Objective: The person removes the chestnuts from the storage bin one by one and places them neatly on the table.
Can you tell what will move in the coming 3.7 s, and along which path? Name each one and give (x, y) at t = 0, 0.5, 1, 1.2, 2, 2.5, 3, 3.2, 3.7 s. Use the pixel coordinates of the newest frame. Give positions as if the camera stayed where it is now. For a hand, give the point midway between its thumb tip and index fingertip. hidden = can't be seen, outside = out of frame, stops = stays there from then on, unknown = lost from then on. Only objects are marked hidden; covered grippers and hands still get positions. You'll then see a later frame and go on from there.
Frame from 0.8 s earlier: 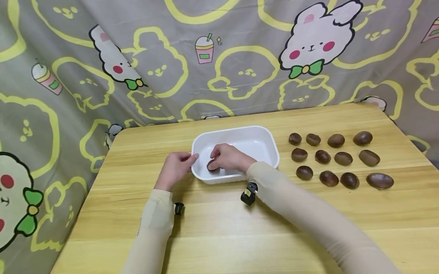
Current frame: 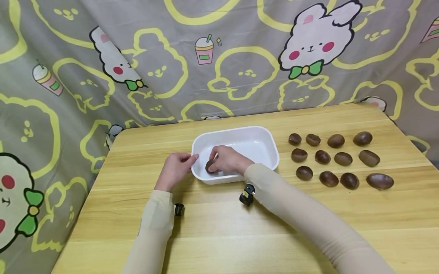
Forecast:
dark brown chestnut: (211, 166) (211, 166) (216, 161) (220, 158) (249, 153) (284, 162) (308, 190) (310, 198) hidden
right hand: (210, 167) (210, 166) (217, 161) (221, 158) (250, 152) (284, 160) (308, 188) (310, 198) unknown

